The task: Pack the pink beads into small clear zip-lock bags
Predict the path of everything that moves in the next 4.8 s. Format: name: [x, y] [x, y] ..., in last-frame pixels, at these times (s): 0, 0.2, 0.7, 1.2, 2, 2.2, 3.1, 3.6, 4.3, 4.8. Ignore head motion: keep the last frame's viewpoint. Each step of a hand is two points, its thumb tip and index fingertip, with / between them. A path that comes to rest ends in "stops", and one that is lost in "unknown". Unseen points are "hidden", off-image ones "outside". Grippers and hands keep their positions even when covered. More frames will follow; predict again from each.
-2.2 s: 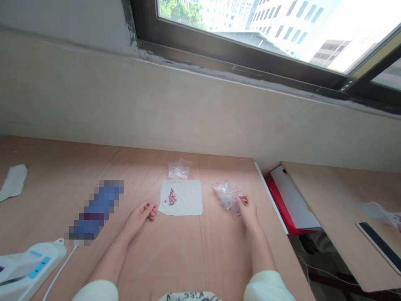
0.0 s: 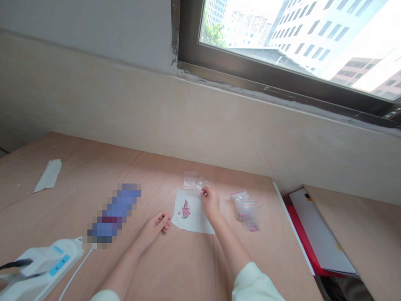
small clear zip-lock bag: [200, 185] [201, 187] [208, 189] [198, 221] [191, 228] [191, 225] [169, 215] [172, 213] [173, 214] [175, 213]
left hand: [170, 216]/[171, 221] [170, 216]/[171, 221] [172, 216]/[172, 220] [190, 231]/[183, 232] [191, 228]/[183, 231] [187, 223]/[181, 227] [175, 225]/[175, 206] [177, 221]/[174, 206] stops
right hand: [205, 195]/[201, 193] [204, 196]/[202, 195] [215, 194]/[212, 196] [209, 222]/[212, 221] [196, 228]/[198, 234] [197, 228]/[201, 234] [188, 203]/[190, 205] [186, 200]/[186, 203] [190, 213]/[189, 215] [190, 210]/[188, 211]

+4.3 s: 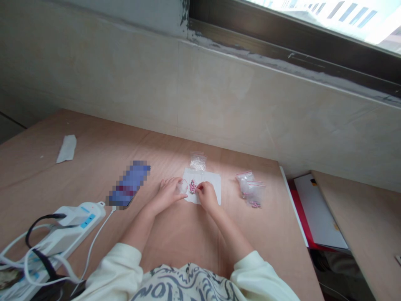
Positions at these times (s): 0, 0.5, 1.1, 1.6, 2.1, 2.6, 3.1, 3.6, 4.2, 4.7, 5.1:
small clear zip-lock bag: [181, 187] [183, 187] [183, 187] [184, 189] [183, 188] [183, 189] [182, 188] [184, 186] [181, 186] [190, 187] [198, 201]
left hand: [187, 195]/[184, 182] [187, 195]/[184, 181] [187, 195]/[184, 181] [188, 196]/[185, 182] [186, 196]/[183, 182] [187, 195]/[185, 182] [186, 195]/[183, 182] [188, 195]/[185, 181] [186, 194]/[183, 181] [192, 191]/[191, 178] [194, 190]/[195, 192]
right hand: [197, 188]/[196, 189] [197, 186]/[195, 186] [194, 193]/[193, 193] [192, 185]/[192, 185] [193, 188]/[193, 188] [191, 184]/[190, 184] [195, 186]/[193, 186] [194, 181]/[194, 180] [194, 177]/[193, 178] [197, 188]/[195, 190] [207, 192]/[207, 194]

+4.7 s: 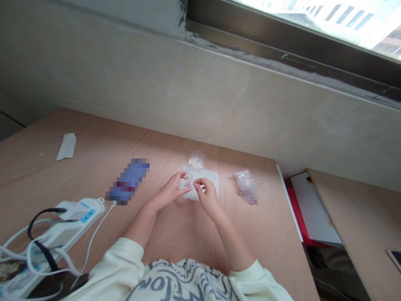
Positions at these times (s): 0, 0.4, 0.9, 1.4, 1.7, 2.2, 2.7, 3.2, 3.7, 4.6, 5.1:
small clear zip-lock bag: [187, 183] [196, 196] [194, 194] [197, 193] [200, 197] [255, 199] [253, 201] stops
small clear zip-lock bag: hidden hidden hidden hidden hidden hidden [195, 159] [200, 164] [201, 191] [196, 190] [197, 186]
left hand: [190, 187]/[189, 175] [191, 186]/[192, 188] [193, 187]/[193, 191] [197, 189]/[196, 193] [195, 183]/[194, 186] [181, 187]/[180, 190] [179, 187]/[179, 192] [179, 187]/[179, 191] [197, 193]/[198, 190] [198, 195]/[194, 195] [192, 184]/[190, 185]
right hand: [195, 184]/[193, 186] [204, 188]/[204, 190] [201, 189]/[201, 192] [202, 189]/[202, 191] [201, 196]/[202, 196] [258, 200]/[267, 199] [199, 165]/[196, 161] [206, 167]/[200, 166] [209, 194]/[208, 194] [196, 191]/[196, 196] [204, 189]/[206, 193]

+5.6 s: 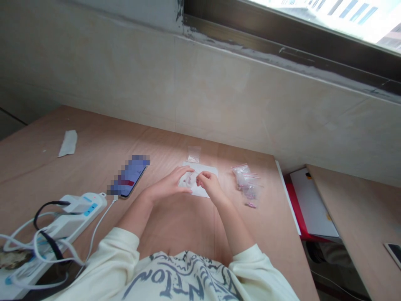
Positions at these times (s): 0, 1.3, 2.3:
small clear zip-lock bag: [187, 179] [182, 180] [178, 177]
left hand: [191, 187]/[196, 172] [182, 185]/[181, 174] [181, 184]/[179, 173]
right hand: [199, 177]/[199, 182] [189, 178]/[188, 179] [192, 174]/[192, 172]

